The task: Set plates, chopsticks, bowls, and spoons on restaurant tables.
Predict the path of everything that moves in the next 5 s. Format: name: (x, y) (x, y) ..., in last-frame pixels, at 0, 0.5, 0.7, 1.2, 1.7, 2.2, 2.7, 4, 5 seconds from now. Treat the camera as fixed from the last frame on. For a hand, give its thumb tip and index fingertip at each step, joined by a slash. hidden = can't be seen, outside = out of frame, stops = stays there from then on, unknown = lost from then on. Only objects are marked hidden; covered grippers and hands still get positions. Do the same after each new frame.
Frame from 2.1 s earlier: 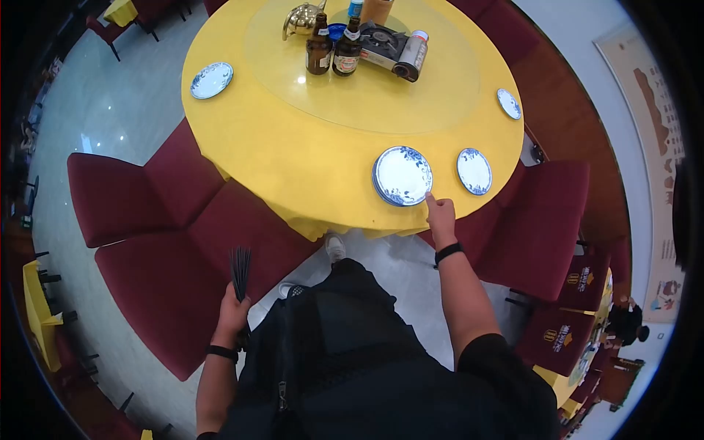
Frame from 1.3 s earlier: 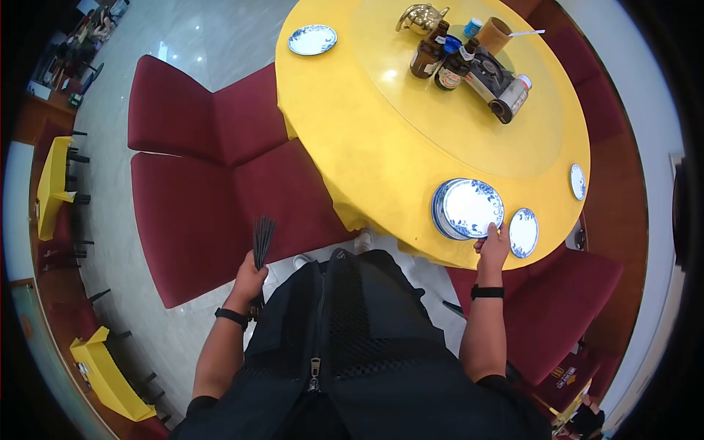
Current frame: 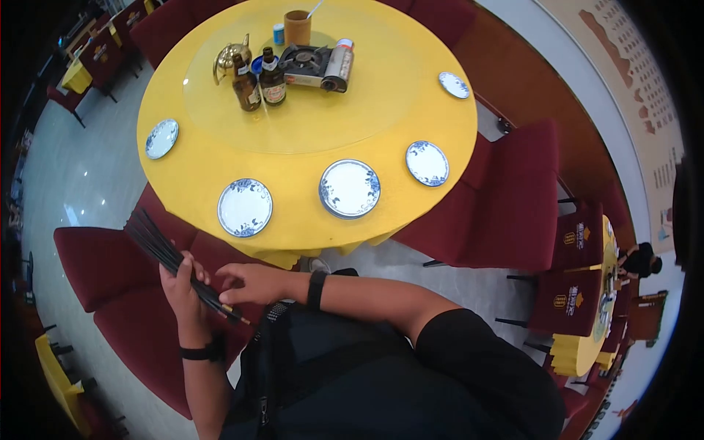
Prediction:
bundle of black chopsticks: (181, 267) (243, 278) (265, 303) (388, 213) (395, 189) (380, 169) (367, 182) (393, 167) (396, 161)
pair of black chopsticks: hidden hidden hidden hidden hidden hidden hidden (463, 99) (449, 87)
left hand: (186, 254)/(180, 248) (263, 283)/(258, 274) (296, 301)/(288, 296) (425, 196)/(423, 192) (421, 181)/(419, 179) (408, 182)/(407, 182) (388, 187)/(387, 186) (405, 172)/(400, 172) (409, 168)/(403, 167)
right hand: (224, 296)/(221, 277) (272, 314)/(261, 294) (284, 310)/(274, 294) (387, 209)/(394, 202) (395, 195)/(396, 185) (392, 207)/(383, 187) (391, 206)/(383, 212) (470, 114)/(466, 118) (464, 99)/(464, 96)

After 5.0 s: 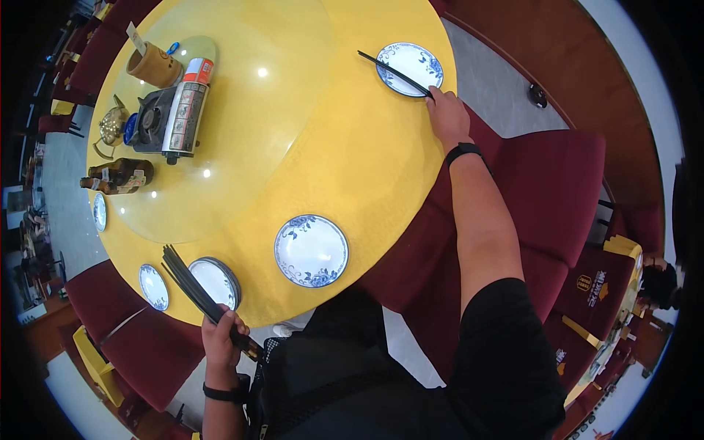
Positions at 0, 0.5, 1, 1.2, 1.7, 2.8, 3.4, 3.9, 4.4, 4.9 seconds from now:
bundle of black chopsticks: (209, 307) (200, 299) (211, 306) (210, 313) (179, 338) (189, 340) (175, 346) (173, 348) (157, 345) (159, 340)
pair of black chopsticks: hidden hidden hidden (223, 295) (310, 257) (309, 250) (305, 259) stops
left hand: (231, 310)/(227, 306) (220, 303)/(220, 293) (231, 313)/(229, 302) (226, 320)/(227, 309) (192, 338)/(190, 331) (196, 337)/(195, 330) (182, 348)/(182, 339) (178, 353)/(180, 345) (165, 343)/(166, 340) (168, 343)/(170, 340)
right hand: (429, 97)/(432, 88) (261, 292)/(257, 283) (257, 325)/(258, 318) (256, 328)/(254, 329) (332, 292)/(335, 288) (330, 290)/(335, 280) (212, 351)/(220, 344) (194, 361)/(198, 361) (184, 350)/(189, 354) (185, 350)/(194, 356)

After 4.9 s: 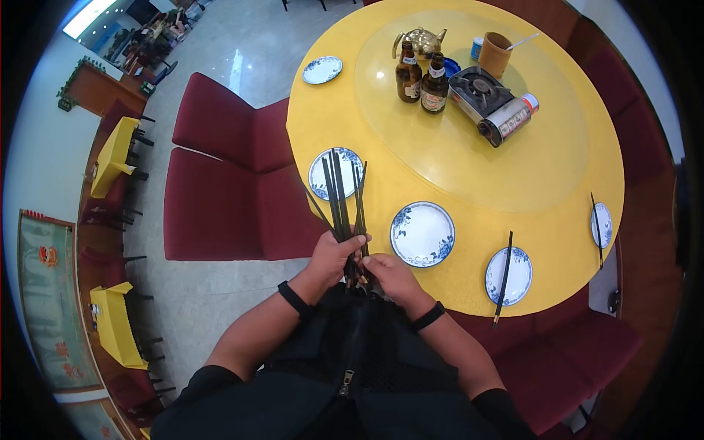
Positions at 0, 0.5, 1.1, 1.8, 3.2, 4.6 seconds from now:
bundle of black chopsticks: (343, 221) (321, 203) (261, 114) (322, 64) (324, 68) (294, 133)
left hand: (364, 235)/(364, 234) (342, 216)/(341, 218) (268, 116)/(267, 117) (312, 65)/(315, 63) (319, 71)/(318, 69) (303, 135)/(306, 139)
right hand: (364, 256)/(360, 269) (340, 239)/(345, 247) (355, 202)/(364, 199) (362, 206)/(367, 199) (362, 205)/(367, 198) (362, 197)/(362, 201)

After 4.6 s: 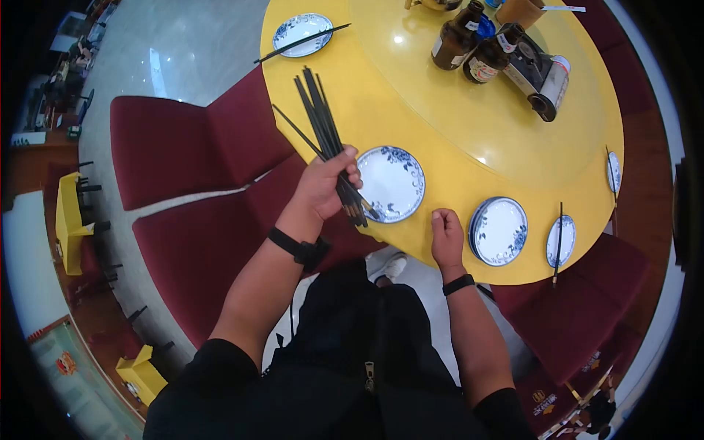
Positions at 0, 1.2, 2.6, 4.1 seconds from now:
bundle of black chopsticks: (332, 151) (381, 294) (336, 230) (333, 237)
pair of black chopsticks: hidden hidden (382, 196) (405, 199)
left hand: (353, 153)/(354, 156) (404, 284)/(397, 289) (355, 235)/(353, 233) (349, 244)/(344, 243)
right hand: (435, 210)/(430, 211) (397, 311)/(400, 305) (365, 215)/(358, 216) (505, 241)/(501, 241)

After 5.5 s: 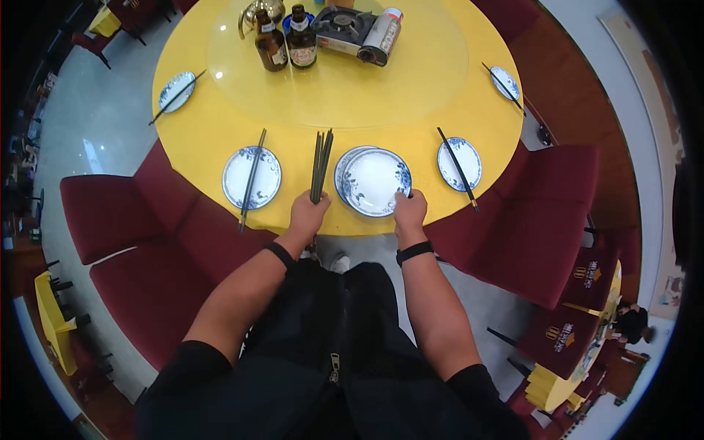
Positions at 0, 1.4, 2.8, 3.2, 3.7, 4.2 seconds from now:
bundle of black chopsticks: (317, 189) (343, 219) (560, 290) (589, 267) (609, 256) (614, 199)
blue-and-white floral plate: (376, 183) (478, 259) (588, 318) (600, 297) (616, 265) (619, 222)
blue-and-white floral plate: (361, 175) (391, 206) (574, 281) (596, 269) (614, 247) (619, 197)
left hand: (331, 192)/(326, 195) (364, 217)/(362, 225) (564, 289)/(561, 294) (591, 271)/(588, 275) (610, 254)/(608, 258) (615, 200)/(614, 204)
right hand: (396, 189)/(398, 190) (474, 268)/(468, 252) (568, 322)/(567, 320) (582, 308)/(581, 307) (603, 270)/(601, 264) (607, 236)/(605, 230)

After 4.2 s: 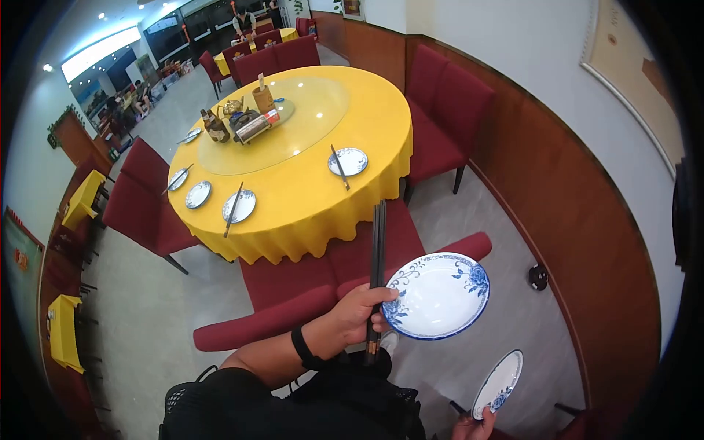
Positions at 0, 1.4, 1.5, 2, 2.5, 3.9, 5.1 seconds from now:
bundle of black chopsticks: (376, 280) (463, 167) (454, 151) (421, 141) (422, 119) (398, 99) (392, 99)
blue-and-white floral plate: (497, 385) (530, 191) (526, 175) (486, 132) (459, 109) (377, 76) (359, 69)
blue-and-white floral plate: (435, 296) (482, 151) (475, 138) (432, 128) (428, 112) (407, 102) (402, 100)
left hand: (396, 290)/(391, 299) (470, 163)/(471, 168) (464, 148)/(464, 153) (427, 136)/(426, 139) (427, 116)/(426, 120) (405, 100)/(405, 102) (400, 100)/(400, 101)
right hand: (483, 410)/(487, 399) (538, 208)/(535, 205) (533, 191)/(530, 187) (497, 146)/(494, 145) (466, 120)/(464, 121) (382, 81)/(382, 83) (380, 87)/(380, 92)

